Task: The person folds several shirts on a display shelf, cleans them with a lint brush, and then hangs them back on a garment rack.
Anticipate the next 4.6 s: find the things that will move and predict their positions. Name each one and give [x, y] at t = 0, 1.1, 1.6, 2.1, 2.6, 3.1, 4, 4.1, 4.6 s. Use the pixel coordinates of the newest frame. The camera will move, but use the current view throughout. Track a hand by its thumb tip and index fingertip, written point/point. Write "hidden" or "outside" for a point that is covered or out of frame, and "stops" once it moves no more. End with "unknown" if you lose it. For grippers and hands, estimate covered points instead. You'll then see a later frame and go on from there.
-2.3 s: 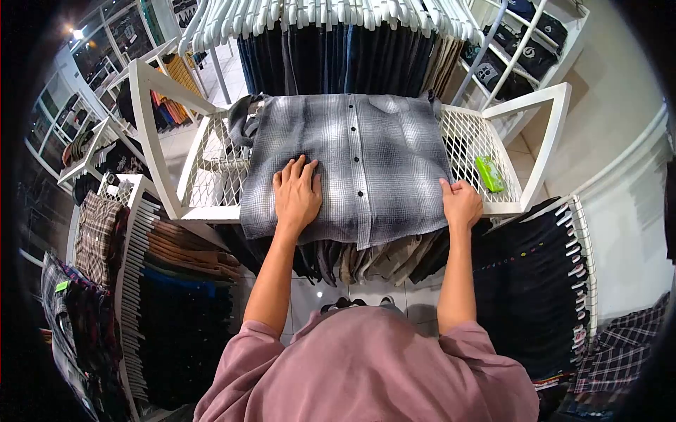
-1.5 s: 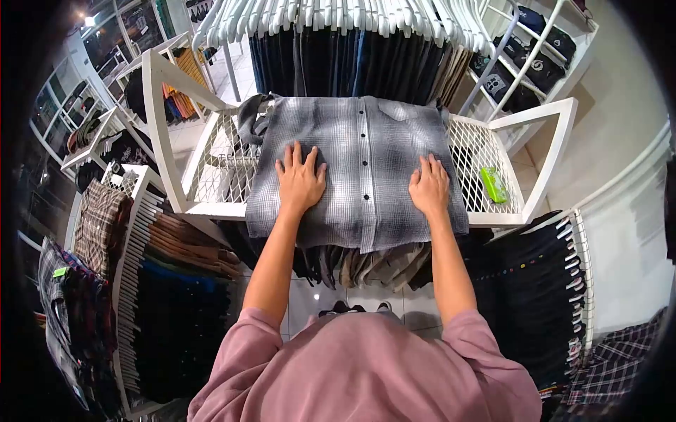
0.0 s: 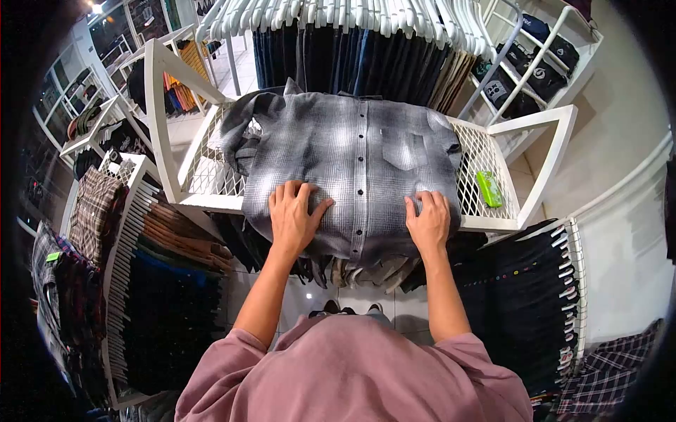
gray plaid shirt on white hanger: [354, 169] [352, 173] [347, 188] [347, 182] [339, 183] [322, 173] [331, 371] [342, 353] [445, 324]
left hand: [328, 204]/[312, 188] [298, 222]/[298, 209] [300, 248]/[299, 237] [318, 165]/[311, 156] [318, 166]/[311, 156] [333, 228]/[342, 212] [270, 276]/[202, 251] [282, 280]/[243, 259] [437, 279]/[415, 254]
right hand: [408, 199]/[419, 198] [419, 228]/[423, 216] [419, 247]/[424, 242] [413, 203]/[431, 190] [354, 119]/[360, 119] [360, 68]/[363, 71] [192, 191]/[189, 166] [246, 221]/[237, 194] [503, 202]/[490, 200]

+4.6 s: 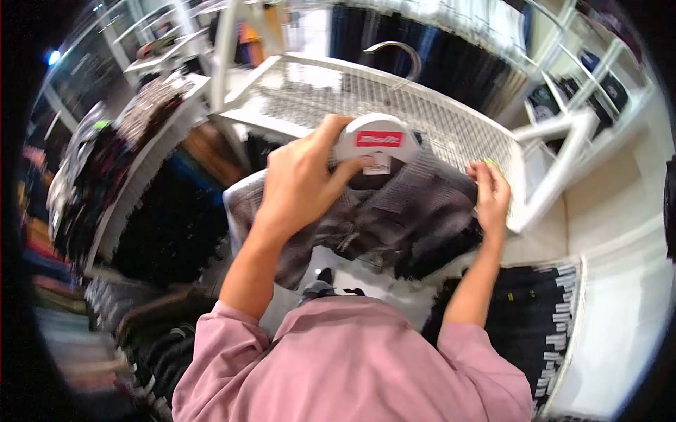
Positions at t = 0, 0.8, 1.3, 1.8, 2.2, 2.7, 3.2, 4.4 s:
gray plaid shirt on white hanger: [370, 216] [389, 234] [255, 242] [196, 230] [179, 230] [193, 238] [201, 230] [192, 239]
green lint brush: [489, 162] [421, 184] [264, 170] [200, 180] [190, 173] [194, 181] [211, 160] [190, 225]
left hand: [367, 161]/[349, 128] [366, 177]/[339, 175] [207, 210]/[200, 210] [168, 209]/[166, 205] [148, 214]/[153, 210] [165, 218]/[170, 213] [168, 216]/[176, 214] [166, 200]/[171, 194]
right hand: [481, 163]/[471, 163] [419, 199]/[442, 158] [257, 189]/[266, 141] [198, 191]/[201, 148] [185, 190]/[187, 149] [191, 195]/[191, 155] [204, 173]/[211, 137] [189, 247]/[184, 209]

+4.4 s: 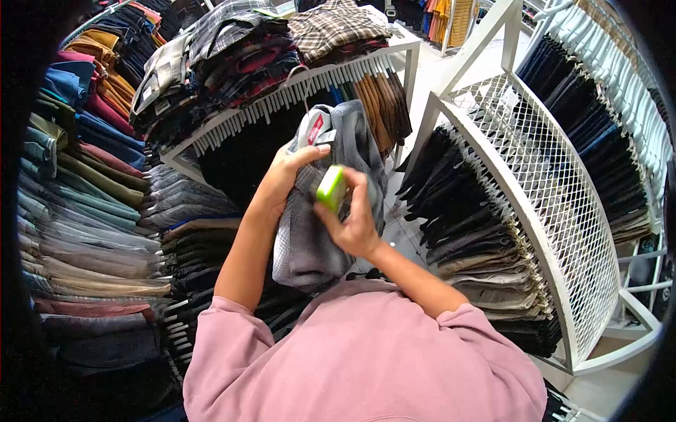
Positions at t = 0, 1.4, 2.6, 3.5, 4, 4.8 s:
gray plaid shirt on white hanger: [327, 206] [358, 153] [341, 169] [343, 206] [377, 213] [370, 154]
green lint brush: [332, 188] [333, 234] [310, 243] [445, 154] [423, 190] [352, 192]
left hand: [322, 150]/[327, 143] [341, 94]/[349, 100] [324, 111]/[331, 119] [339, 170]/[326, 153] [364, 174]/[362, 152] [336, 108]/[346, 114]
right hand: [318, 211]/[337, 172] [343, 251]/[327, 211] [321, 262]/[306, 222] [442, 161]/[445, 139] [408, 223]/[408, 176] [340, 211]/[360, 171]

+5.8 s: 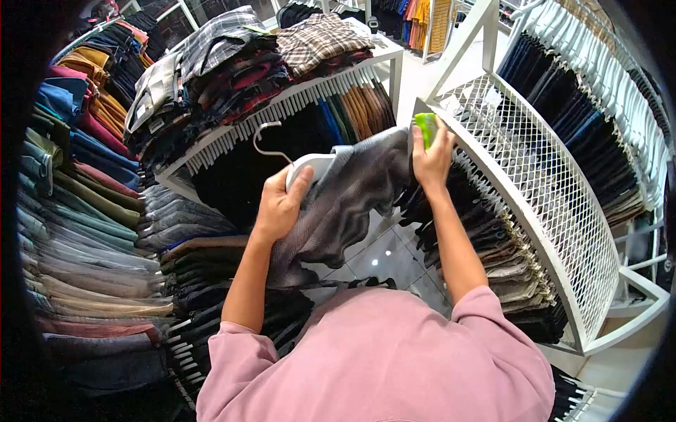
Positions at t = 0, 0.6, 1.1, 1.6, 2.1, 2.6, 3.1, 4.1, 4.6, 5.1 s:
gray plaid shirt on white hanger: [338, 200] [344, 215] [339, 174] [330, 167] [332, 155] [335, 146] [338, 140] [492, 303] [515, 363] [536, 375]
green lint brush: [426, 128] [363, 159] [321, 215] [319, 265] [321, 230] [399, 97] [378, 103] [584, 273] [595, 301] [596, 313]
left hand: [310, 170]/[319, 168] [324, 210]/[343, 184] [310, 126]/[315, 126] [315, 93]/[321, 98] [319, 96]/[325, 104] [328, 96]/[334, 101] [353, 84]/[355, 89] [508, 263]/[492, 254] [539, 344]/[534, 334] [564, 373]/[570, 368]
right hand: [415, 127]/[434, 117] [364, 171]/[368, 129] [318, 235]/[325, 199] [331, 267]/[317, 235] [331, 243]/[317, 205] [388, 99]/[411, 84] [365, 115]/[390, 84] [577, 278]/[594, 276] [591, 302]/[603, 302] [539, 399]/[550, 393]

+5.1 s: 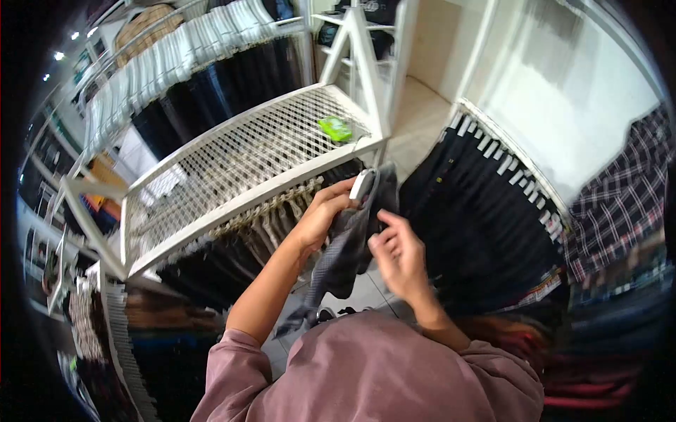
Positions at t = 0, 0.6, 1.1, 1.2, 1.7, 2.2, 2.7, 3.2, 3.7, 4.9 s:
gray plaid shirt on white hanger: [349, 237] [495, 224] [621, 194] [631, 179] [652, 147] [649, 152] [650, 154] [633, 158] [634, 164] hidden
left hand: [354, 200]/[364, 182] [535, 155]/[530, 137] [642, 139]/[623, 92] [651, 207]/[638, 131] [616, 193]/[620, 170] [601, 191]/[614, 162] [598, 202]/[613, 177] [569, 184]/[576, 171] [564, 258]/[557, 251] [169, 306]/[172, 304]
right hand: [371, 241]/[380, 215] [512, 277]/[542, 237] unknown

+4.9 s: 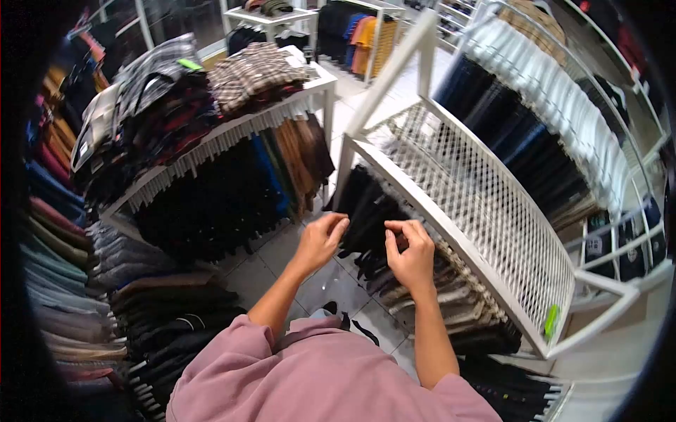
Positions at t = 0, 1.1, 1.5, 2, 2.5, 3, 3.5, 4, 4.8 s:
folded brown plaid shirt: [257, 74] [241, 58] [244, 57] [241, 61] [243, 57] [244, 54] [245, 56] [244, 57] [260, 73]
left hand: [346, 221]/[344, 219] [233, 97]/[242, 87] [250, 108]/[243, 85] [244, 99]/[244, 87] [242, 90]/[238, 80] [250, 100]/[243, 65] [256, 91]/[241, 81] [231, 96]/[233, 87] [243, 112]/[237, 114]
right hand: [391, 233]/[390, 225] [274, 82]/[266, 75] [271, 76]/[269, 71] [273, 90]/[268, 77] [274, 79]/[268, 72] [272, 72]/[265, 64] [276, 83]/[269, 72] [286, 73]/[272, 65] [302, 85]/[304, 87]

